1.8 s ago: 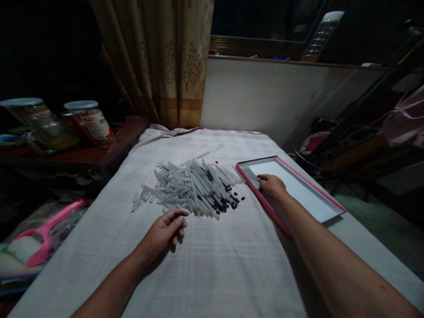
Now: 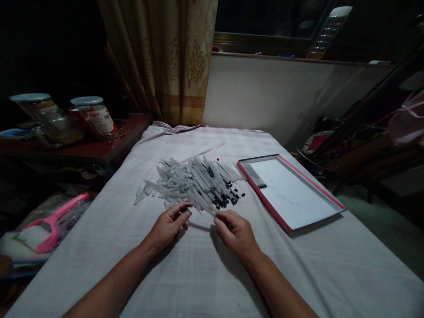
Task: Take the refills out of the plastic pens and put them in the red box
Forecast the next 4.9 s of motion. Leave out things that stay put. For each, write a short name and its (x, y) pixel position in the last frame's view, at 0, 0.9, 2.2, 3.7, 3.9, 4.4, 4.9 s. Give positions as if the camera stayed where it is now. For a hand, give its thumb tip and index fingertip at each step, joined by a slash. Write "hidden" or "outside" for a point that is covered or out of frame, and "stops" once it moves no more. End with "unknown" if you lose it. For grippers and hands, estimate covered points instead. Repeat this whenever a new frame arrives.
translucent plastic pen barrel: (204, 208) (195, 208) (186, 206) (201, 217) (204, 214) stops
thin black ink refill: hidden (232, 193) (236, 203) (222, 208) (211, 212) hidden hidden
small black pen end plug: hidden hidden hidden hidden hidden (230, 199) (229, 209)
left hand: (192, 213)/(191, 208) (197, 212)/(195, 209) (186, 208)/(186, 199) (194, 220)/(192, 223) (196, 220)/(196, 221) (192, 218)/(193, 214) (194, 220)/(196, 214)
right hand: (217, 220)/(212, 220) (238, 200)/(236, 201) (259, 194)/(259, 196) (241, 199)/(240, 201) (221, 213)/(216, 211) (233, 204)/(227, 201) (229, 210)/(230, 210)

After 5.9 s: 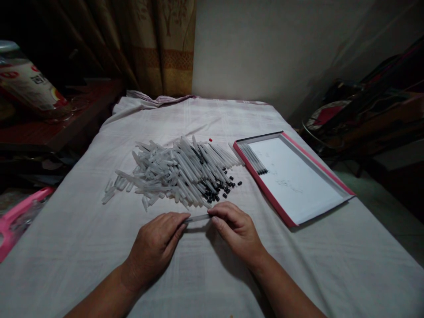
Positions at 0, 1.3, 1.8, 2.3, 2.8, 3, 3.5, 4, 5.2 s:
translucent plastic pen barrel: (197, 217) (197, 219) (197, 221) (196, 221) (196, 221) (197, 222) (198, 226) (209, 205) (199, 226)
clear pen cap: hidden hidden hidden hidden hidden hidden hidden (167, 192) (184, 222)
left hand: (184, 227)/(190, 218) (184, 228)/(191, 219) (184, 227)/(191, 219) (184, 227)/(191, 219) (185, 227)/(191, 219) (185, 226)/(191, 218) (188, 225)/(191, 216) (178, 198)/(174, 198) (181, 227)/(187, 218)
right hand: (215, 218)/(207, 215) (214, 220)/(211, 216) (215, 219)/(211, 215) (215, 219)/(210, 218) (215, 217)/(210, 218) (214, 217)/(210, 219) (208, 221)/(204, 215) (225, 204)/(223, 201) (217, 226)/(211, 229)

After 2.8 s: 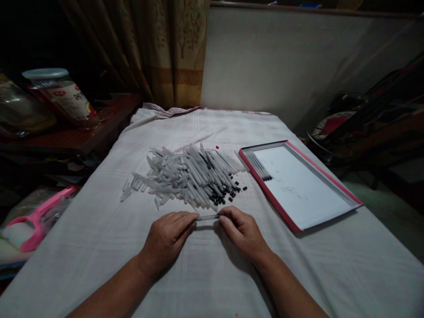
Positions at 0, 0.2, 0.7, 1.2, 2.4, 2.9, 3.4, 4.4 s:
translucent plastic pen barrel: (205, 217) (206, 218) (207, 222) (217, 205) (208, 222) (206, 223) (242, 186) (259, 163)
clear pen cap: hidden hidden hidden (178, 193) (193, 221) (195, 223) (232, 182) hidden
left hand: (194, 225)/(200, 218) (194, 224)/(200, 217) (197, 223)/(200, 215) (187, 199)/(183, 199) (190, 225)/(196, 218) (192, 226)/(199, 222) (185, 212)/(189, 196) (186, 211)/(191, 206)
right hand: (222, 218)/(217, 219) (221, 218)/(217, 220) (215, 221)/(211, 215) (232, 205)/(229, 204) (224, 226)/(218, 230) (221, 226)/(218, 235) (255, 191)/(248, 189) (267, 165)/(264, 162)

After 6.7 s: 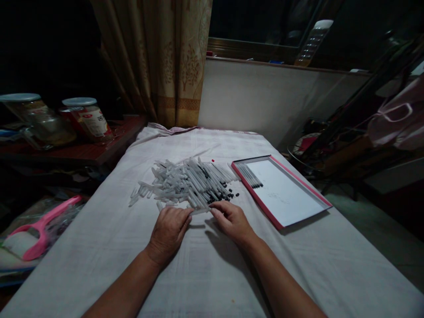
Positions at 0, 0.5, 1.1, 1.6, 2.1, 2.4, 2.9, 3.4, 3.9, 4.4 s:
thin black ink refill: hidden (209, 176) (215, 173) (228, 188) (224, 193) (224, 195) (214, 202) hidden hidden hidden
right hand: (213, 209)/(208, 209) (211, 180)/(209, 179) (218, 177)/(216, 178) (243, 187)/(241, 190) (239, 189)/(237, 193) (241, 190)/(239, 193) (221, 200)/(217, 198) (217, 210)/(211, 206) (217, 208)/(216, 208) (210, 212)/(210, 209)

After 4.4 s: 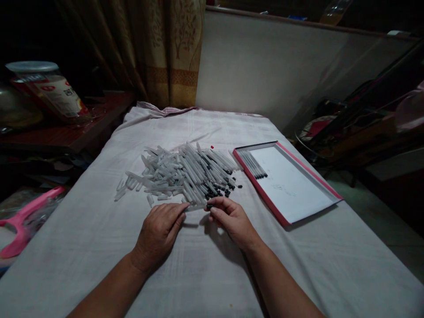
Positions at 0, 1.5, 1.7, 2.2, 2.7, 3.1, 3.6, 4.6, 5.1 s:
translucent plastic pen barrel: (195, 207) (197, 212) (197, 211) (196, 211) (196, 211) (196, 211) (195, 211) (210, 199) (208, 206)
small black pen end plug: (209, 206) (207, 211) (207, 210) (206, 210) (206, 211) (207, 211) (205, 211) (229, 198) hidden
clear pen cap: hidden hidden hidden hidden hidden hidden hidden (175, 193) (174, 205)
left hand: (184, 216)/(189, 205) (186, 218)/(192, 210) (186, 218)/(192, 209) (187, 218)/(191, 210) (186, 218)/(191, 211) (186, 218)/(191, 210) (187, 218)/(192, 212) (179, 205)/(185, 199) (175, 211)/(179, 203)
right hand: (207, 210)/(207, 205) (210, 212)/(206, 215) (209, 214)/(205, 211) (210, 214)/(206, 211) (209, 214)/(205, 211) (209, 214)/(205, 211) (208, 213)/(206, 219) (231, 196)/(225, 198) (227, 201)/(222, 204)

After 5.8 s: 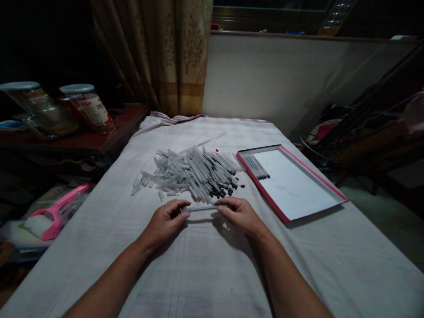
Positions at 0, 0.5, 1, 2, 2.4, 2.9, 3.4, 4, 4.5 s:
translucent plastic pen barrel: (201, 208) (195, 208) (193, 207) (256, 163) (255, 162) (256, 162) (259, 166) stops
translucent plastic pen barrel: hidden hidden hidden hidden hidden hidden (233, 172) (202, 195) (181, 196)
left hand: (188, 214)/(189, 208) (189, 209)/(181, 212) (189, 208)/(182, 210) (183, 200)/(183, 198) (184, 200)/(183, 198) (183, 200)/(183, 198) (183, 201)/(184, 198) (185, 208)/(186, 201) (176, 202)/(180, 197)
right hand: (217, 208)/(213, 208) (210, 213)/(203, 212) (206, 211)/(199, 212) (261, 165)/(259, 163) (262, 165)/(257, 161) (263, 165)/(259, 161) (235, 174)/(237, 176) (217, 197)/(215, 198) (221, 171)/(221, 172)

